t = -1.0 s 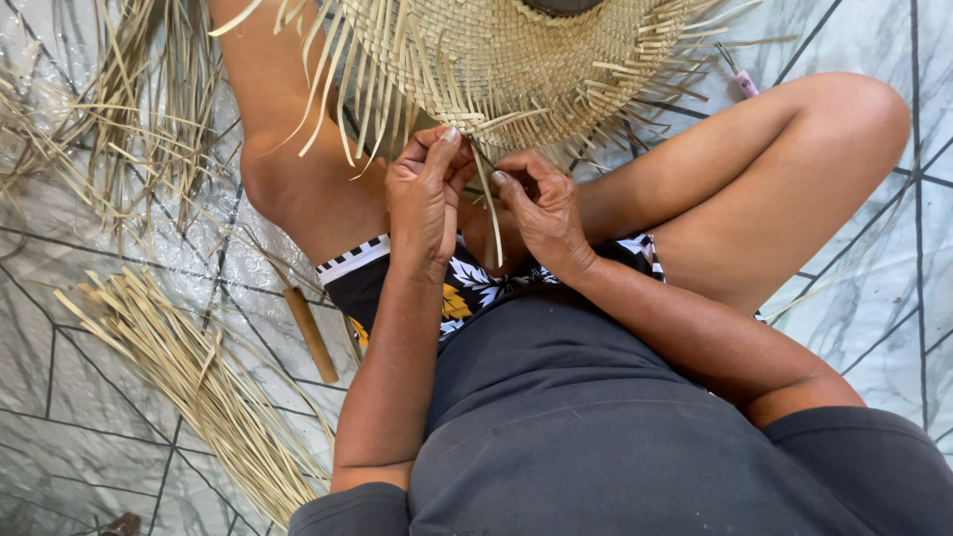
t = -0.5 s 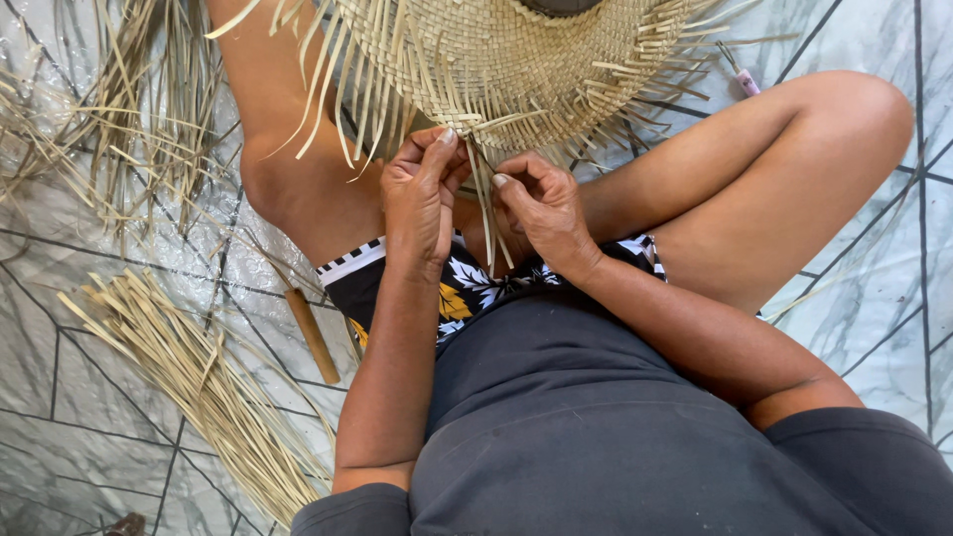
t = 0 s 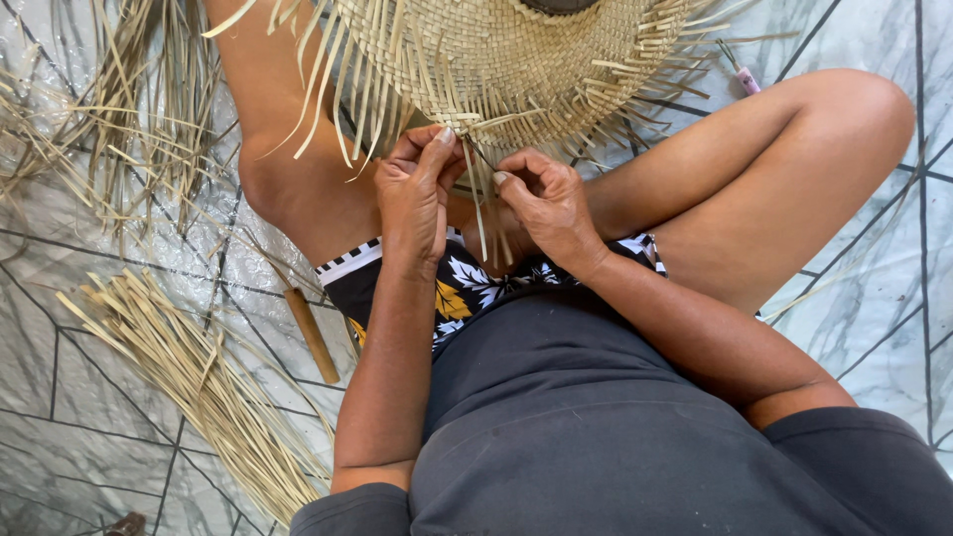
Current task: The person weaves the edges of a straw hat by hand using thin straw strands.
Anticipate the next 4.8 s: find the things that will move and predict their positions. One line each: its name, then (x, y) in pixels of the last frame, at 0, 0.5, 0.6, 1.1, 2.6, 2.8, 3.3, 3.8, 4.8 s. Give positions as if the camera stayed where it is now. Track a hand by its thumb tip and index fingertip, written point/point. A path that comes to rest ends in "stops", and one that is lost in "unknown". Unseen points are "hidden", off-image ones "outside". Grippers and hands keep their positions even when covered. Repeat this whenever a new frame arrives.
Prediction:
thin metal weaving tool: (487, 162) (486, 163) (486, 164) hidden (492, 152) (494, 164) (488, 156) (561, 109) (563, 96)
right hand: (502, 171)/(496, 170) (496, 167)/(492, 166) (496, 167)/(492, 165) (483, 176)/(482, 172) (498, 155)/(494, 159) (499, 162)/(496, 165) (496, 157)/(493, 160) (537, 123)/(534, 97) (556, 105)/(543, 104)

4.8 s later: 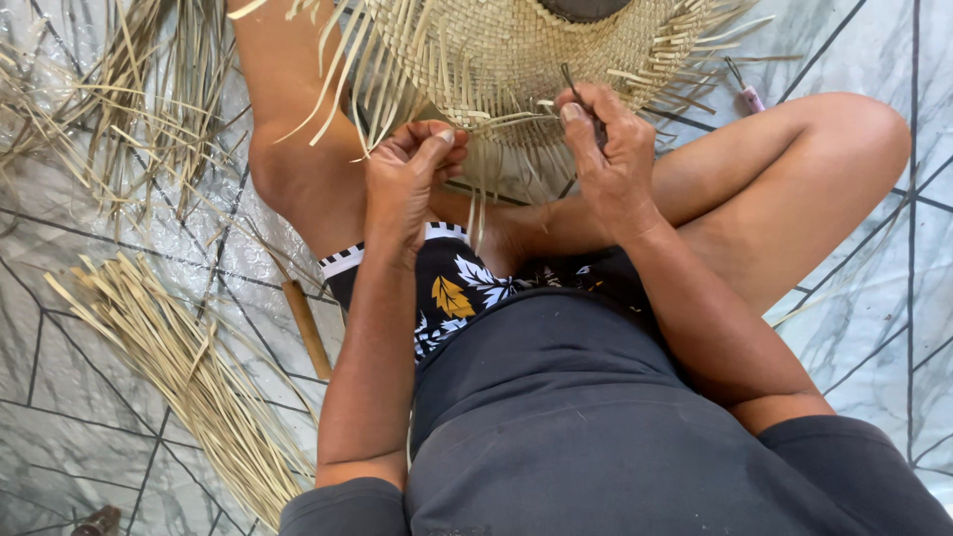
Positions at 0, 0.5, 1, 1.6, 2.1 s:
woven straw hat: (529, 54) (533, 48) outside outside outside
thin metal weaving tool: (581, 101) (596, 83) (619, 82) (606, 86) hidden
right hand: (574, 110)/(560, 108) (590, 96)/(573, 97) (609, 90)/(595, 82) (600, 87)/(582, 84) (582, 97)/(569, 86)

